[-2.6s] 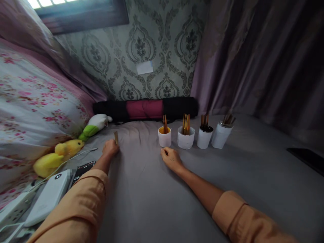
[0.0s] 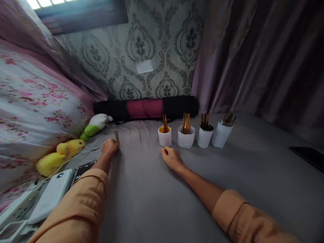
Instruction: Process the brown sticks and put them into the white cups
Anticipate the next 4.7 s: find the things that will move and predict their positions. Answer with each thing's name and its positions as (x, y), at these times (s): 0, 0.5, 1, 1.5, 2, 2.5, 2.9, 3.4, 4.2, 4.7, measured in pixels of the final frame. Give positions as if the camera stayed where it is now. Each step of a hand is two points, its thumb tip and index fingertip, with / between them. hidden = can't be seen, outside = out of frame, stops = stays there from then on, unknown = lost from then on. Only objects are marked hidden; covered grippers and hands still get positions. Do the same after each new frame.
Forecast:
thin brown stick: hidden (117, 138) (120, 138) (124, 138) (128, 138) (138, 141) (142, 142) (147, 142) (150, 137) (158, 136)

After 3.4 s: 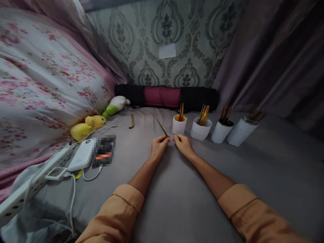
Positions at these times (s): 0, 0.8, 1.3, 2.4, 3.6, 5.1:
thin brown stick: (162, 128) (166, 123) (174, 123) (179, 133) (181, 132) (183, 132)
left hand: (169, 138)/(170, 136) (169, 141)/(172, 139) (170, 142)/(174, 140) (170, 143)/(173, 142) (172, 145)/(174, 142) (174, 148)/(176, 145)
right hand: (175, 136)/(173, 140) (175, 136)/(172, 139) (177, 133)/(173, 135) (179, 136)/(174, 133) (179, 131)/(175, 134) (183, 127)/(181, 130)

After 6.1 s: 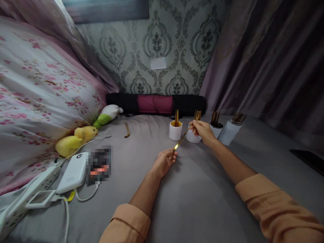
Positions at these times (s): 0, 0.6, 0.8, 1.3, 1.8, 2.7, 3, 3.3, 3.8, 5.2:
thin brown stick: (183, 138) (182, 137) (183, 136) (186, 128) (192, 115) (181, 115) (178, 117) stops
left hand: (175, 152)/(175, 149) (174, 151)/(174, 149) (173, 150)/(173, 149) (169, 149)/(171, 148) stops
right hand: (193, 120)/(190, 124) (192, 121)/(191, 125) (192, 121)/(191, 125) (198, 113)/(197, 117) (207, 102)/(205, 105) (185, 102)/(183, 105) (178, 105)/(176, 107) (175, 109)/(173, 112) (174, 110)/(173, 112) (176, 110)/(174, 108)

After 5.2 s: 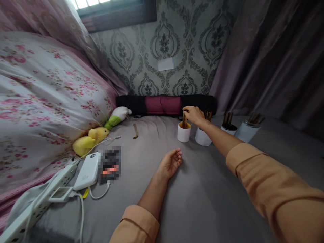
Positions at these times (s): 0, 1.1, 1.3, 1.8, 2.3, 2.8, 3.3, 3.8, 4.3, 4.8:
left hand: (177, 151)/(179, 150) (177, 151)/(179, 150) (177, 151)/(179, 150) (177, 150)/(179, 150) (177, 149)/(178, 150) (174, 146)/(174, 147) (167, 142)/(166, 141) (150, 137)/(149, 137) (140, 136)/(140, 135) (138, 134)/(137, 134)
right hand: (184, 112)/(182, 109) (190, 109)/(188, 113) (190, 113)/(188, 118) (185, 131)/(183, 138) (183, 141)/(181, 148) (181, 144)/(179, 149) stops

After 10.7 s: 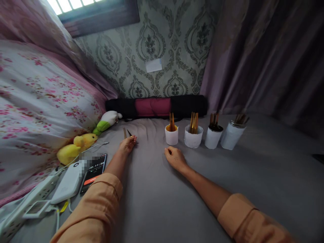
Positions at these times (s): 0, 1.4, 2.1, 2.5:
thin brown stick: (131, 134) (151, 139) (156, 140) (159, 139)
left hand: (135, 138)/(135, 136) (158, 146)/(158, 144) (165, 154)/(167, 152) (166, 157)/(168, 153)

